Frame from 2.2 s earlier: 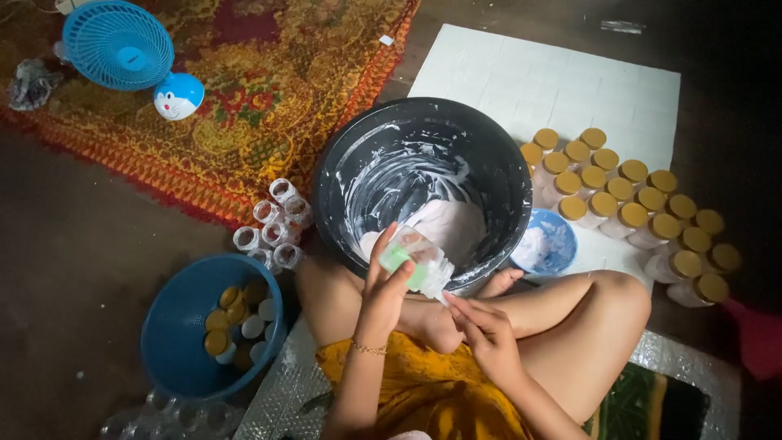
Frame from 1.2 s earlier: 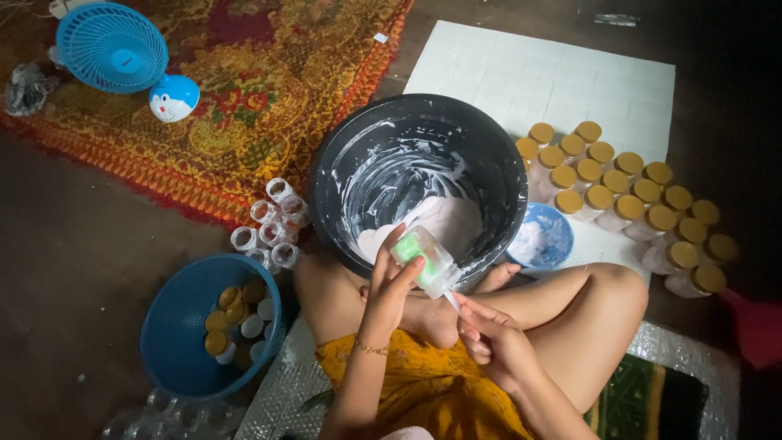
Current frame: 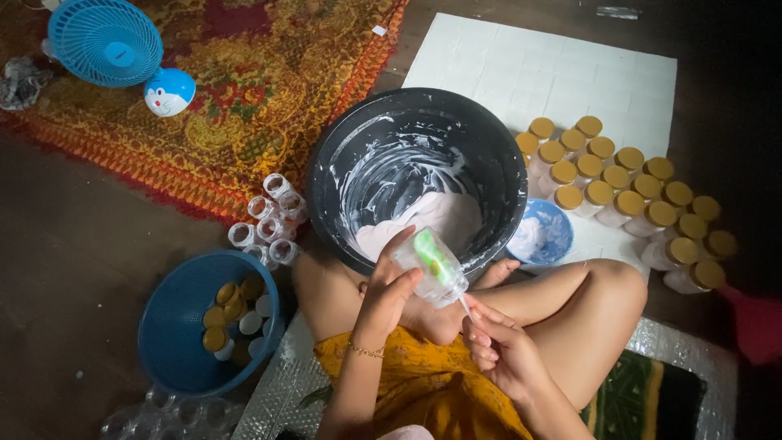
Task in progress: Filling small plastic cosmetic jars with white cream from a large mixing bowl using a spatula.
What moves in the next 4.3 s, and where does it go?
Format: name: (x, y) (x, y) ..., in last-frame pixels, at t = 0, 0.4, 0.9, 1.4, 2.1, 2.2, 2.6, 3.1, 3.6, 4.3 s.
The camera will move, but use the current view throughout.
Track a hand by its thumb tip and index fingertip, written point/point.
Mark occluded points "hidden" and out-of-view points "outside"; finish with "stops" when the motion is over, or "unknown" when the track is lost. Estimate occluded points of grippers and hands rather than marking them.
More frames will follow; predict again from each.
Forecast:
left hand: (420, 279)/(415, 232) (426, 268)/(416, 231) (421, 289)/(419, 228) (430, 279)/(416, 232) (427, 285)/(415, 233) (430, 286)/(419, 234) (430, 294)/(423, 232) (432, 277)/(422, 228) (415, 270)/(409, 231) (423, 278)/(406, 231)

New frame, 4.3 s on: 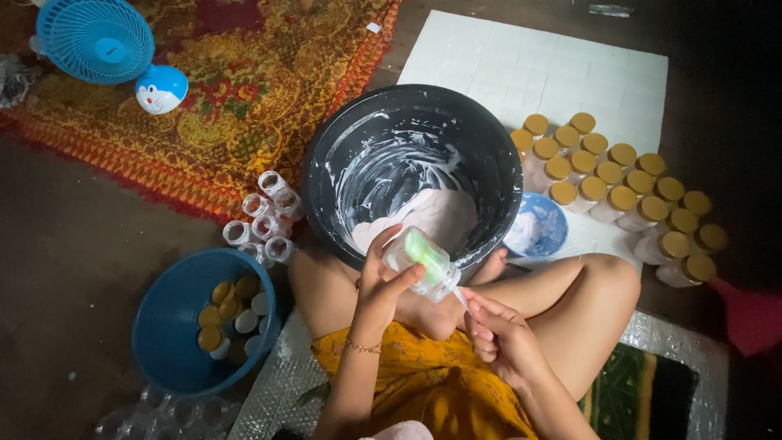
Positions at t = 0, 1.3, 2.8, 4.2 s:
clear plastic jar: (422, 262) (438, 260) (424, 280) (430, 270)
green spatula with clear handle: (430, 263) (430, 260) (427, 281) (425, 272)
left hand: (420, 275)/(403, 229) (429, 275)/(417, 230) (412, 289)/(411, 232) (418, 282)/(408, 227)
right hand: (477, 308)/(460, 292) (474, 313)/(458, 298) (471, 329)/(451, 308) (470, 320)/(452, 302)

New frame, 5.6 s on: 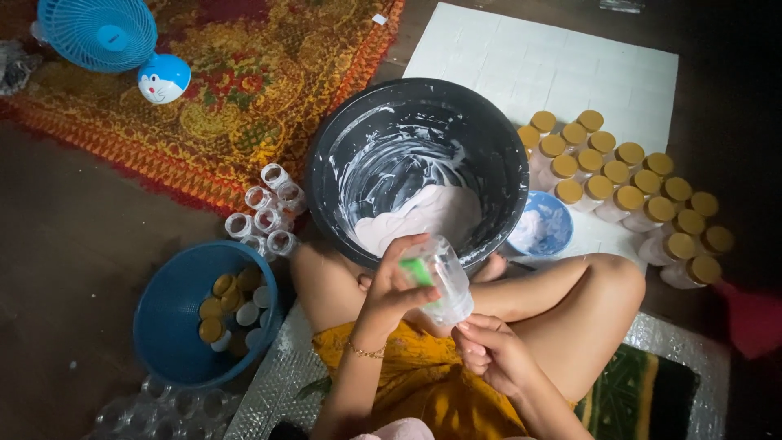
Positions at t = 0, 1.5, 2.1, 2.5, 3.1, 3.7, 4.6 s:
clear plastic jar: (436, 280) (344, 233) (363, 242) (385, 243) (397, 247) (410, 253) (421, 255)
green spatula with clear handle: (425, 281) (438, 253) (449, 242) (427, 254) (415, 255) (412, 259) (426, 255)
left hand: (436, 304)/(426, 240) (320, 234)/(340, 217) (341, 237)/(354, 237) (373, 249)/(378, 235) (391, 257)/(382, 221) (403, 275)/(388, 224) (406, 270)/(404, 225)
right hand: (467, 328)/(460, 330) (476, 301)/(469, 288) (481, 286)/(469, 263) (475, 298)/(457, 265) (459, 298)/(447, 276) (457, 299)/(439, 287) (468, 301)/(451, 285)

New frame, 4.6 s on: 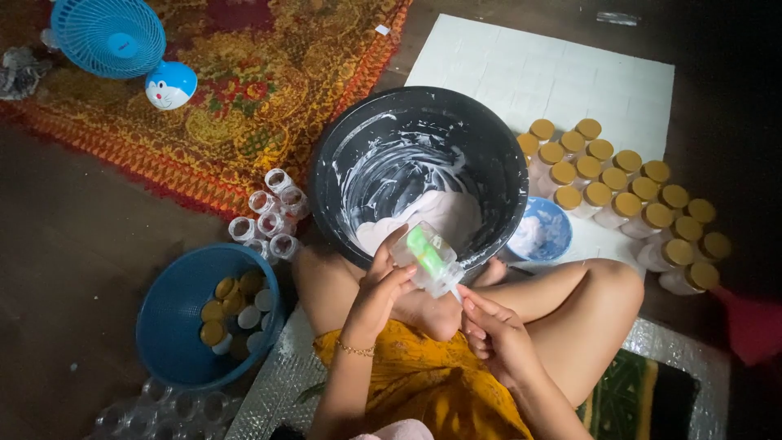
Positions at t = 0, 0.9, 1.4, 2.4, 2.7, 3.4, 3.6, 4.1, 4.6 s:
clear plastic jar: (426, 258) (420, 276) (420, 271) (427, 259) (427, 264) (432, 265) (433, 269) (396, 254) (336, 250)
green spatula with clear handle: (430, 259) (425, 272) (423, 266) (429, 261) (431, 262) (426, 265) (427, 268) (415, 277) (444, 241)
left hand: (411, 272)/(409, 229) (411, 294)/(412, 233) (417, 282)/(405, 234) (415, 265)/(407, 232) (419, 272)/(416, 232) (429, 275)/(419, 232) (431, 284)/(421, 233) (387, 265)/(381, 231) (324, 240)/(326, 249)
right hand: (472, 304)/(455, 289) (464, 324)/(448, 305) (466, 316)/(448, 302) (466, 309)/(451, 292) (471, 312)/(454, 293) (468, 316)/(450, 296) (468, 320)/(449, 301) (457, 322)/(438, 306) (475, 288)/(458, 255)

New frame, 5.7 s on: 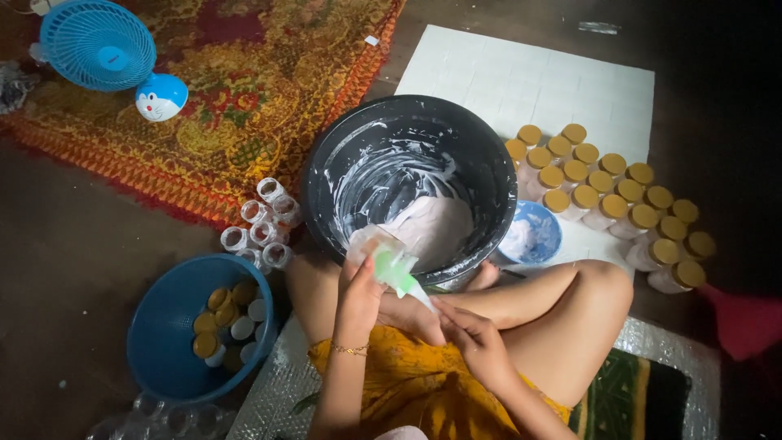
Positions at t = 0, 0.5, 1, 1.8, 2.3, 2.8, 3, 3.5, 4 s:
clear plastic jar: (381, 257) (359, 251) (372, 255) (385, 260) (400, 262) (406, 258) (409, 265) (411, 265) (416, 264)
green spatula with clear handle: (401, 276) (441, 258) (415, 252) (414, 268) (403, 264) (404, 262) (414, 265) (410, 269) (422, 265)
left hand: (371, 264)/(374, 240) (344, 259)/(352, 241) (361, 260)/(369, 244) (381, 267)/(372, 239) (387, 282)/(376, 243) (401, 273)/(388, 234) (401, 285)/(391, 236) (407, 280)/(397, 237) (403, 279)/(394, 233)
right hand: (447, 326)/(432, 303) (475, 306)/(464, 277) (451, 299)/(440, 281) (456, 314)/(444, 283) (448, 307)/(434, 294) (450, 303)/(434, 291) (455, 311)/(441, 296) (456, 310)/(439, 299) (461, 311)/(445, 296)

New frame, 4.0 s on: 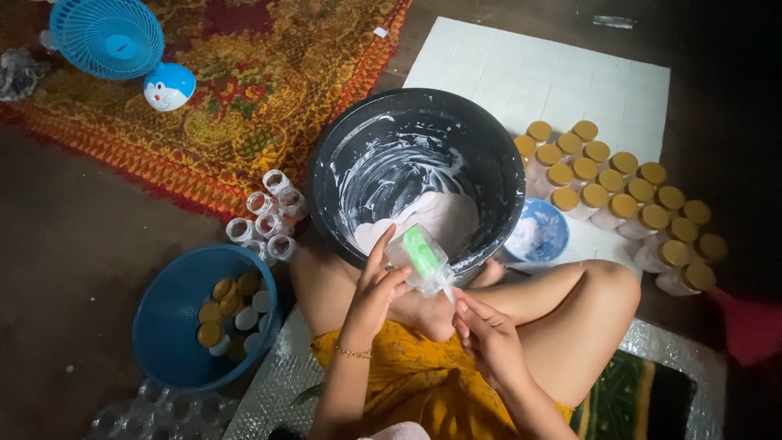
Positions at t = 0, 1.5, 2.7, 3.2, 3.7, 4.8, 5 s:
clear plastic jar: (419, 259) (422, 262) (361, 247) (350, 248) (362, 249) (378, 248) (416, 263)
green spatula with clear handle: (425, 260) (426, 265) (416, 282) (438, 253) (433, 268) (428, 266) (424, 258)
left hand: (406, 274)/(397, 228) (414, 284)/(403, 234) (348, 262)/(351, 243) (335, 243)/(338, 244) (347, 249)/(358, 239) (368, 250)/(367, 229) (406, 273)/(399, 235)
right hand: (464, 307)/(449, 292) (466, 311)/(448, 298) (458, 325)/(445, 311) (473, 300)/(457, 269) (474, 301)/(458, 275) (478, 320)/(460, 288) (465, 320)/(452, 279)

